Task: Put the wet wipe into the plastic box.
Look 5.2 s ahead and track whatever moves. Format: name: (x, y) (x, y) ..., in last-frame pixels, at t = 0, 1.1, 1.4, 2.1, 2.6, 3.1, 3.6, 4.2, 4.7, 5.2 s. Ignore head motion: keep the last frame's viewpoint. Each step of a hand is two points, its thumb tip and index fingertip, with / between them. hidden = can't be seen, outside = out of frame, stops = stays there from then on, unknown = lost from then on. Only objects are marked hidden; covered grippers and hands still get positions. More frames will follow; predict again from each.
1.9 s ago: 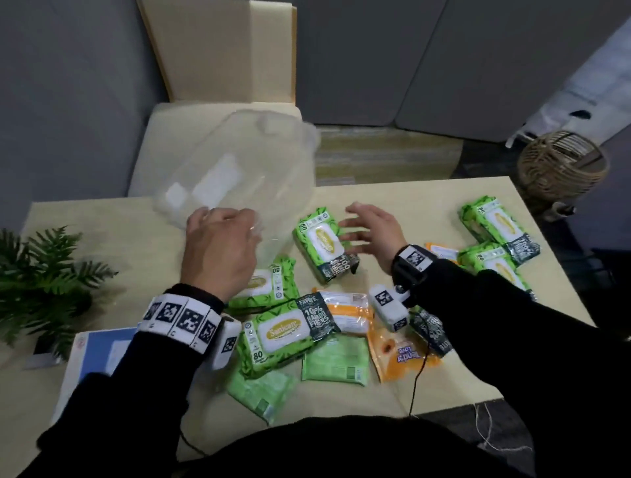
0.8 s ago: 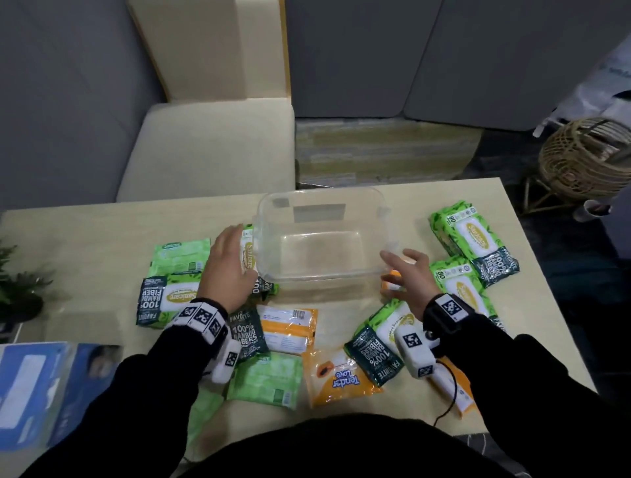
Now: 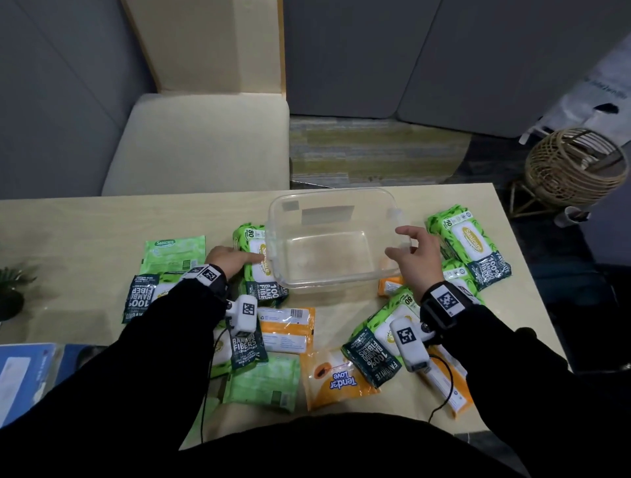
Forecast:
large green wet wipe pack: (258, 261) (381, 205) (381, 219) (380, 228) (389, 237) (389, 237) (389, 237) (389, 237) (389, 237) (391, 231)
large green wet wipe pack: (383, 338) (383, 338) (383, 338) (383, 338) (383, 338) (392, 346) (401, 293) (349, 196) (350, 231) (356, 231)
left hand: (263, 261)/(249, 262) (360, 210)/(353, 224) (366, 224)/(360, 217) (379, 237)/(375, 238) (418, 321)/(410, 303) (408, 331)/(383, 341) (398, 276)/(395, 274) (329, 204)/(327, 220) (369, 220)/(351, 236) (380, 214)/(347, 227)
right hand: (386, 249)/(393, 231) (377, 235)/(399, 164) (383, 240)/(374, 177) (376, 247)/(381, 193) (446, 285)/(443, 275) (411, 342)/(417, 350) (467, 292)/(452, 289) (380, 175)/(376, 167) (376, 203)/(374, 189) (378, 233)/(401, 234)

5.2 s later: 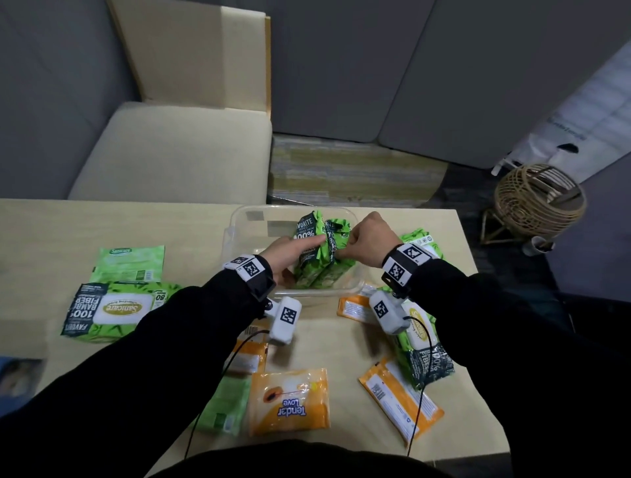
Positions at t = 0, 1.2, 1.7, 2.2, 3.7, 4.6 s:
large green wet wipe pack: (421, 340) (421, 340) (421, 340) (413, 327) (284, 220) (284, 247)
left hand: (333, 233)/(308, 244) (333, 277)/(302, 242) (320, 274)/(292, 233) (361, 283)/(360, 277) (290, 262)/(267, 200) (301, 244)/(285, 234)
right hand: (335, 251)/(356, 254) (343, 225)/(346, 237) (376, 235)/(379, 234) (383, 345)/(432, 314) (284, 208)/(287, 215) (338, 233)/(354, 221)

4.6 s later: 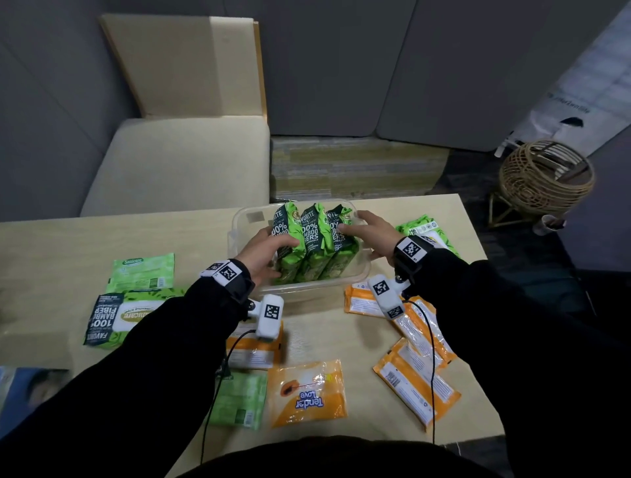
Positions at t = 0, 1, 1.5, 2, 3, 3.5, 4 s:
large green wet wipe pack: (341, 241) (345, 235) (345, 235) (340, 243) (331, 260) (332, 251) (333, 238)
large green wet wipe pack: (429, 237) (432, 254) (432, 248) (335, 218) (250, 229) (260, 247) (259, 248)
left hand: (304, 238)/(288, 230) (363, 309)/(370, 282) (420, 313)/(422, 225) (338, 267)/(299, 185) (266, 265)/(246, 183) (263, 256)/(271, 201) (268, 272)/(267, 205)
right hand: (339, 225)/(355, 212) (415, 278)/(454, 265) (443, 286)/(449, 215) (335, 260)/(353, 166) (297, 254)/(296, 194) (347, 266)/(331, 213) (338, 260)/(324, 201)

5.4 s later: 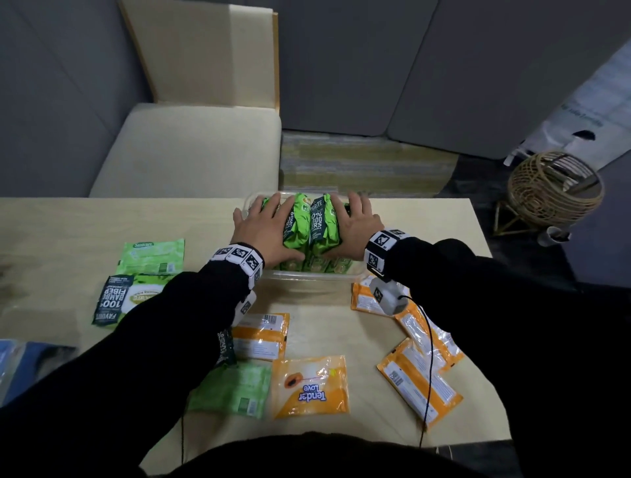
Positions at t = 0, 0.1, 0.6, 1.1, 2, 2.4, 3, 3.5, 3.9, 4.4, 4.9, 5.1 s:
large green wet wipe pack: (342, 251) (343, 249) (350, 219) (342, 251) (347, 247) (344, 236) (350, 229) stops
large green wet wipe pack: (271, 237) (271, 236) (263, 216) (269, 252) (269, 251) (269, 234) (264, 232) stops
large green wet wipe pack: (225, 347) (225, 347) (225, 347) (225, 347) (225, 347) (225, 347) (225, 347) (225, 347) (225, 347) (225, 347) (225, 347) (74, 374)
large green wet wipe pack: (133, 298) (133, 298) (133, 298) (133, 298) (133, 298) (133, 298) (133, 298) (117, 309) (116, 303) (136, 294) (169, 284) (169, 284)
left hand: (308, 257)/(293, 195) (308, 255)/(291, 192) (297, 247)/(308, 218) (302, 255)/(298, 181) (298, 252)/(279, 179) (274, 254)/(261, 189) (246, 237)/(230, 207) (134, 311)/(114, 304) (134, 294)/(103, 290) (140, 306)/(123, 284) (138, 325)/(106, 321) (157, 347)/(132, 367)
right hand: (319, 258)/(336, 196) (320, 258)/(336, 194) (329, 242)/(313, 213) (318, 260)/(317, 189) (320, 255)/(317, 182) (343, 260)/(335, 192) (276, 236)/(281, 197) (200, 316)/(209, 310) (172, 288)/(190, 294) (168, 302)/(181, 275) (186, 322)/(235, 287) (199, 338)/(227, 338)

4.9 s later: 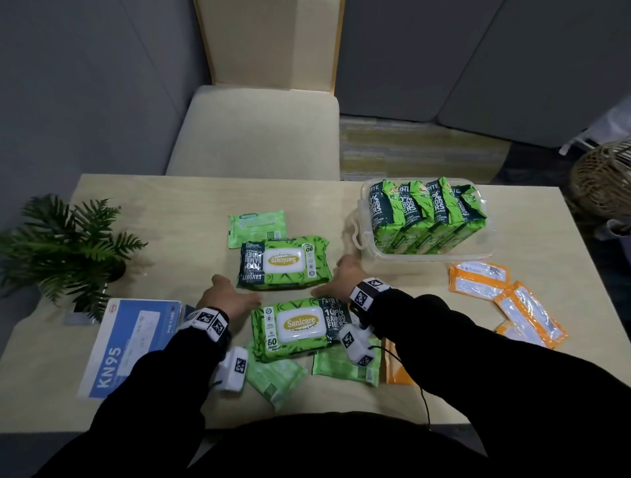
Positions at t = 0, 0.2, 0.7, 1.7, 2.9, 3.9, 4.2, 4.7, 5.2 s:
large green wet wipe pack: (300, 325) (300, 325) (356, 291) (417, 233) (412, 245) (420, 246) (421, 249) stops
left hand: (262, 294)/(228, 290) (280, 316)/(255, 332) (348, 290)/(326, 257) (424, 248)/(398, 221) (441, 262)/(415, 265) (408, 256)/(419, 250) (412, 257)/(423, 256) (298, 234)/(302, 226) (269, 265)/(238, 261)
right hand: (309, 294)/(341, 264) (320, 309)/(341, 311) (392, 293)/(403, 270) (470, 251)/(465, 220) (449, 241)/(445, 248) (469, 253)/(454, 256) (455, 251)/(464, 259) (359, 257)/(347, 249) (302, 269)/(324, 258)

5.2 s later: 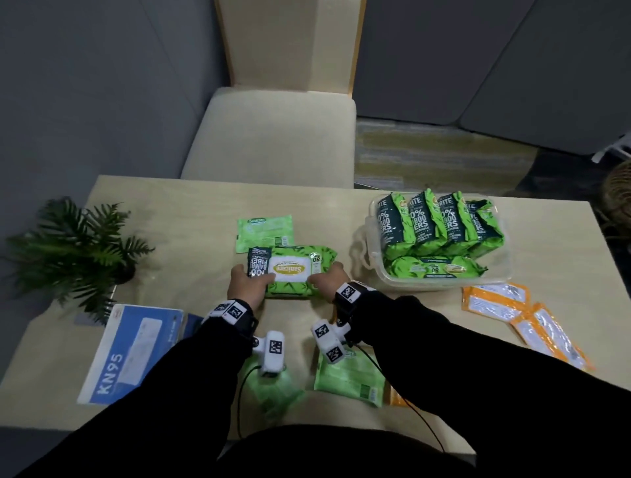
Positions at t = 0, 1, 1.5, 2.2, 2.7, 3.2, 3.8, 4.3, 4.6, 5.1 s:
small light green wipe pack: (273, 392) (294, 350) (397, 322) (447, 341) (458, 356) (441, 338) (353, 306) (326, 287) (332, 288) (342, 299)
small light green wipe pack: (350, 376) (350, 376) (350, 376) (391, 351) (449, 317) (422, 314) (348, 292) (324, 274) (330, 277) (341, 285)
small light green wipe pack: (264, 233) (264, 233) (264, 233) (264, 233) (264, 233) (264, 233) (264, 233) (264, 233) (278, 231) (286, 231)
left hand: (274, 275)/(244, 268) (313, 330)/(298, 324) (393, 326)/(399, 327) (385, 348)/(383, 344) (400, 324)/(442, 332) (427, 324)/(411, 282) (344, 312)/(318, 308) (260, 239)/(231, 233) (255, 244)/(247, 239) (272, 247)/(267, 227)
right hand: (308, 280)/(331, 269) (370, 326)/(372, 320) (389, 312)/(386, 320) (450, 330)/(443, 336) (465, 323)/(443, 320) (443, 311)/(428, 304) (338, 294)/(331, 288) (308, 275)/(315, 270) (333, 266)/(329, 267) (344, 273)/(339, 275)

